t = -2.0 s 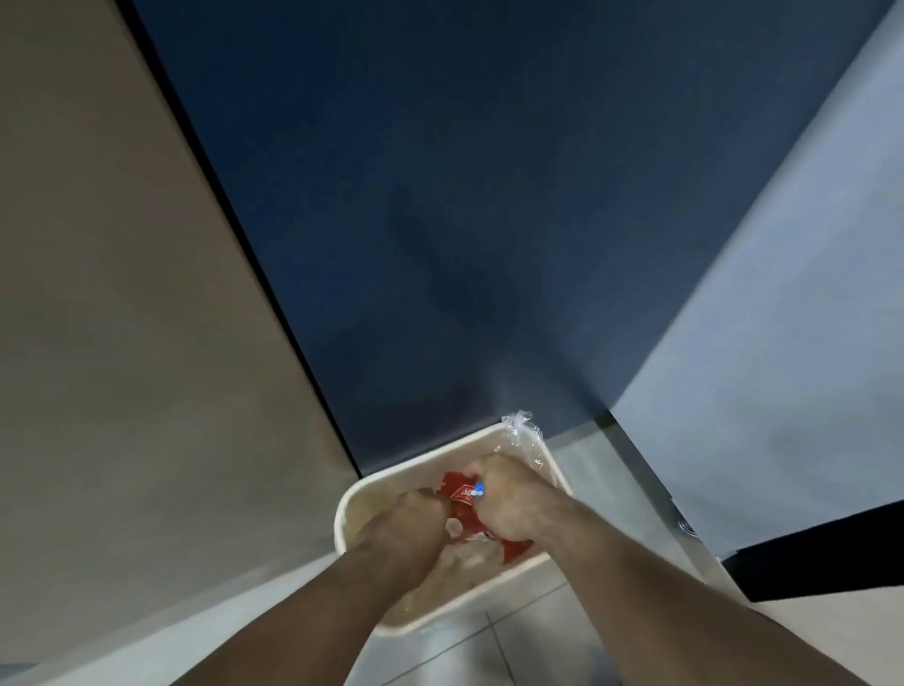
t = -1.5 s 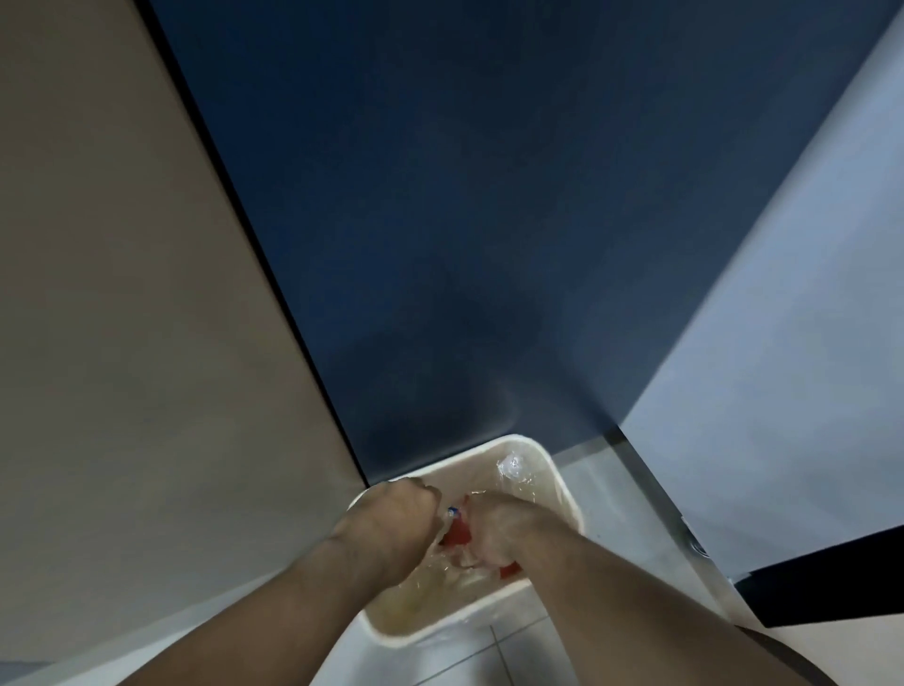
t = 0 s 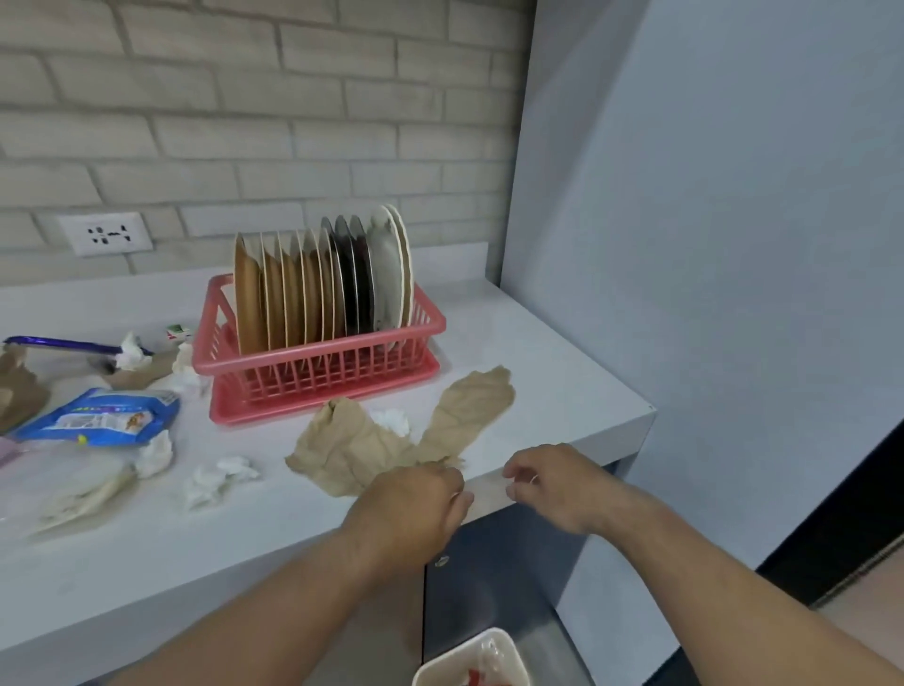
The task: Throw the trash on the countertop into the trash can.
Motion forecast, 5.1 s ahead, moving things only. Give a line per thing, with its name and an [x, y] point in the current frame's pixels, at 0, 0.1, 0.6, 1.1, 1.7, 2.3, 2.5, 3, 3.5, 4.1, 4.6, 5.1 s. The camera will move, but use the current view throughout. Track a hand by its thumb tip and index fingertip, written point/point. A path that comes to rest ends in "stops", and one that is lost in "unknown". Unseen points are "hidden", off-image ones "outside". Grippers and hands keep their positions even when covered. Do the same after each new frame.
large brown paper piece: [347, 447] [347, 447] [331, 435] [363, 468] [349, 442] [391, 459] [383, 466] [424, 446] [523, 467] [509, 586] [489, 651] [474, 685]
small brown paper piece: [468, 407] [468, 407] [460, 410] [464, 394] [492, 405] [449, 407] [454, 404] [503, 450] [517, 522] [533, 600] [493, 661] hidden
left hand: [468, 488]/[451, 504] [455, 473]/[440, 487] [418, 418]/[414, 429] [419, 412]/[395, 408] [428, 397]/[440, 382] [367, 411]/[352, 411] [396, 459]/[355, 434] [405, 436]/[411, 433] [513, 457]/[490, 467] [481, 596]/[484, 578] [473, 666]/[476, 646] outside/[456, 671]
right hand: [509, 484]/[505, 473] [502, 473]/[498, 461] [470, 416]/[470, 401] [468, 396]/[467, 403] [504, 364]/[489, 376] [446, 378]/[430, 375] [411, 397]/[427, 396] [488, 448]/[474, 446] [545, 444]/[545, 468] [543, 593]/[525, 573] [500, 661]/[492, 654] outside

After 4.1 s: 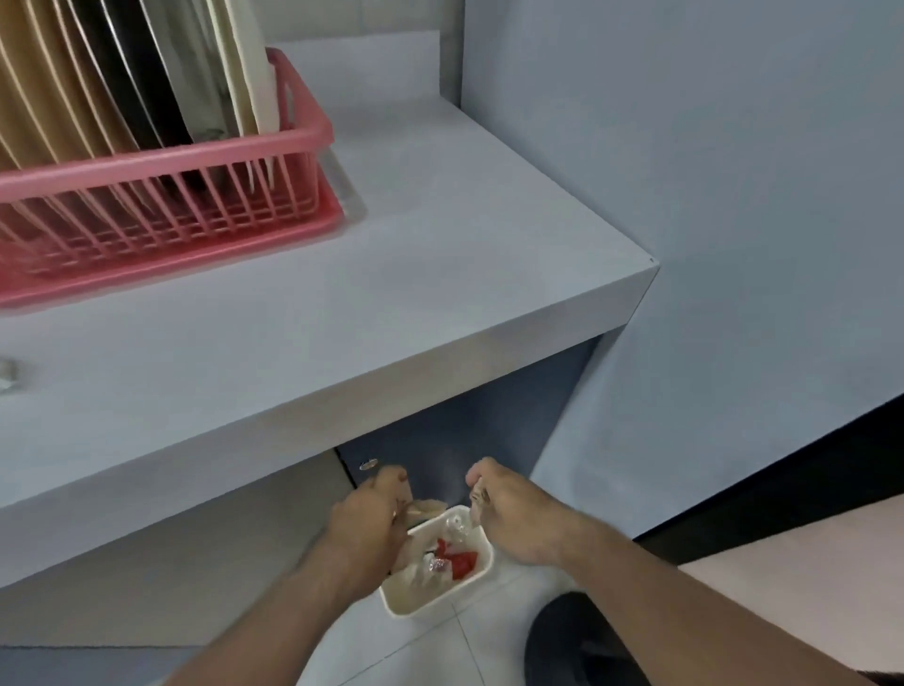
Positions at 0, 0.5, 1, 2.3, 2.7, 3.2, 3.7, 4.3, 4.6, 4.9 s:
large brown paper piece: [421, 512] [432, 544] [419, 563] [426, 575] stops
small brown paper piece: [477, 502] [454, 538] hidden hidden hidden hidden hidden hidden hidden hidden
small crumpled white tissue: [6, 373] [6, 373] [6, 373] [6, 373] [6, 373] [6, 373] [6, 373] [6, 373] outside outside
left hand: [403, 509]/[409, 487] [426, 550]/[429, 532] [412, 561]/[415, 548] [416, 551]/[414, 559] [411, 531]/[412, 540] [362, 409]/[353, 435] outside/[33, 321] outside outside outside
right hand: [483, 503]/[463, 479] [458, 541]/[451, 534] [439, 568]/[441, 556] [441, 534]/[431, 542] [443, 510]/[434, 514] [399, 388]/[398, 388] [152, 325]/[173, 324] [8, 361]/[30, 346] outside outside

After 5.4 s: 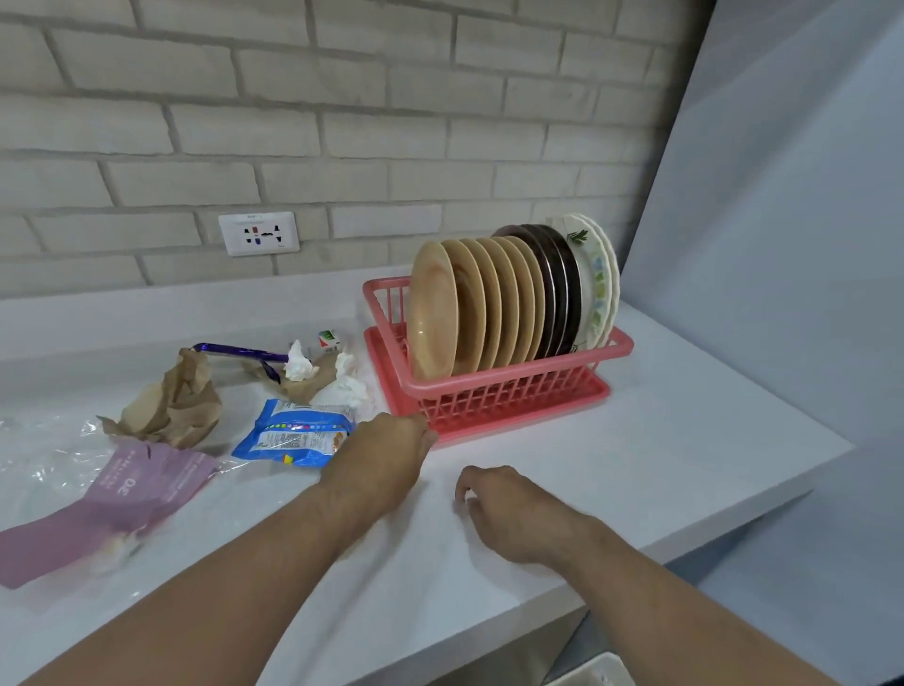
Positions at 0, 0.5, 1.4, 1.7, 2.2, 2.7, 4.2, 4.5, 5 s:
crumpled white tissue: hidden hidden [687, 661] outside outside hidden hidden hidden hidden
small crumpled white tissue: hidden hidden [702, 657] outside outside stops
left hand: [426, 428]/[415, 443] [625, 498]/[632, 500] [677, 662]/[676, 648] outside outside [653, 676]/[641, 673] [442, 449]/[428, 435] [357, 424]/[355, 432] [331, 388]/[326, 373]
right hand: [481, 497]/[461, 498] [675, 521]/[656, 542] [705, 659]/[691, 649] outside/[630, 685] outside [660, 673]/[650, 671] [502, 463]/[491, 442] [430, 435]/[441, 437] [374, 447]/[365, 422]

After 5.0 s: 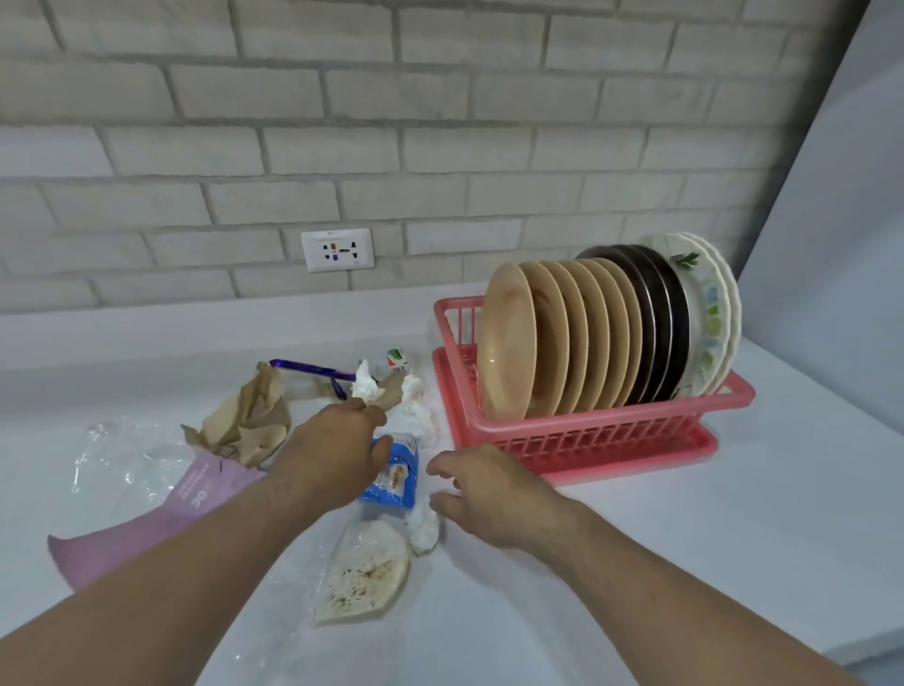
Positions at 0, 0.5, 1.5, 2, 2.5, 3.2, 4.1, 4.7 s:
blue snack wrapper: [391, 472] [338, 464] [329, 404] [302, 421] [485, 508] outside outside outside
white tissue wad: [422, 528] [421, 528] [419, 529] [409, 508] [568, 573] outside outside hidden
left hand: [391, 422]/[388, 403] [386, 494]/[386, 449] [369, 401]/[398, 383] [340, 409]/[351, 420] [385, 415]/[385, 440] [800, 635]/[802, 650] outside outside
right hand: [432, 493]/[425, 461] [394, 501]/[401, 491] [423, 522]/[415, 501] [430, 498]/[400, 510] [467, 481]/[465, 522] outside/[816, 654] outside outside

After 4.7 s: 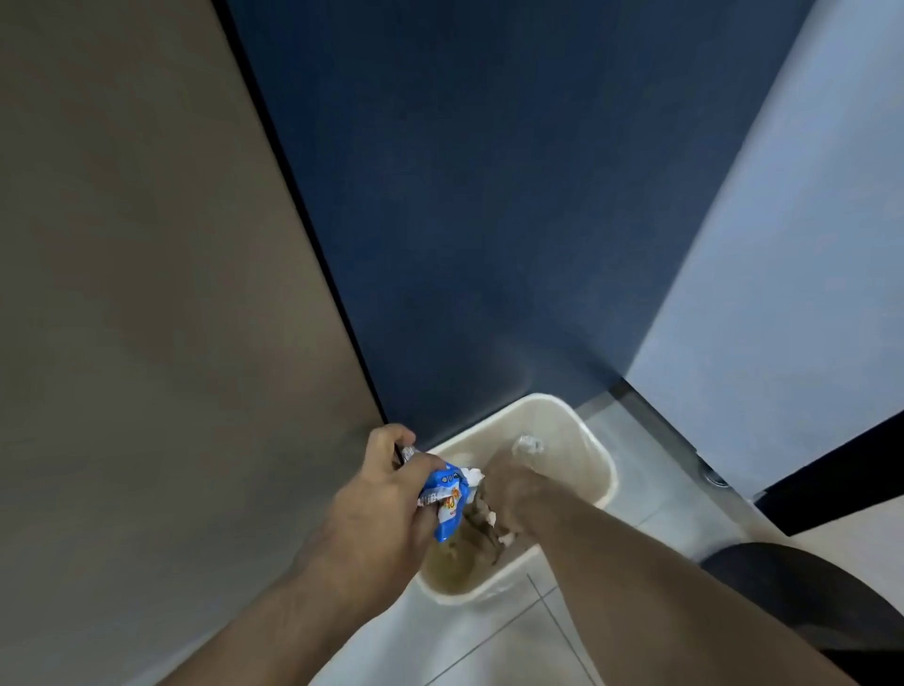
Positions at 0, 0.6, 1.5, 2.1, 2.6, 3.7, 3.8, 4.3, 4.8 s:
blue snack wrapper: [446, 495] [476, 505] [468, 502] stops
left hand: [437, 492]/[451, 466] [528, 519]/[501, 486] [493, 146]/[447, 241] unknown
right hand: [496, 502]/[496, 490] [556, 454]/[544, 449] [568, 209]/[550, 229] unknown

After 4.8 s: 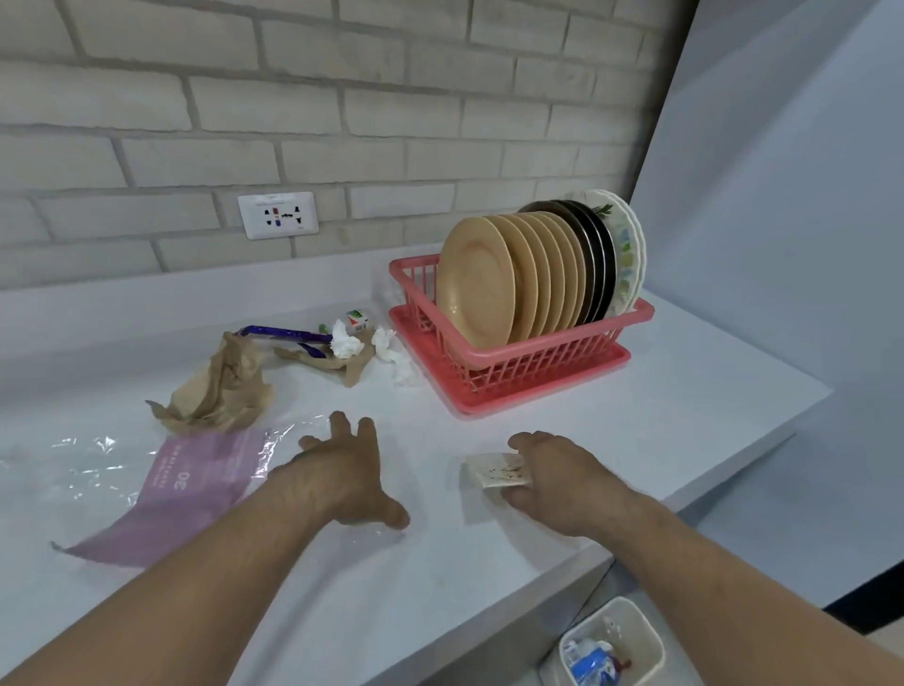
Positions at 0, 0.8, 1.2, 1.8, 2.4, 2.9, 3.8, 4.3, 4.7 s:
stained white paper: [497, 470] [477, 465] [487, 457] [497, 442] [584, 450] [734, 505] [654, 640] [586, 650] [589, 644]
clear and purple plastic bag: [191, 488] [320, 434] [322, 431] [401, 440] [480, 414] [597, 457] [619, 616] [574, 638] [597, 645]
left hand: [409, 518]/[369, 418] [393, 495]/[376, 435] [392, 488]/[401, 484] [374, 457]/[394, 451] [495, 419]/[498, 417] [668, 470]/[671, 466] [664, 625]/[664, 618] [618, 655]/[619, 634] [622, 657]/[619, 649]
right hand: [503, 484]/[508, 441] [481, 480]/[483, 440] [493, 473]/[496, 434] [501, 456]/[504, 417] [590, 460]/[589, 413] [751, 528]/[739, 501] [665, 648]/[660, 629] [605, 658]/[594, 631] [627, 651]/[626, 649]

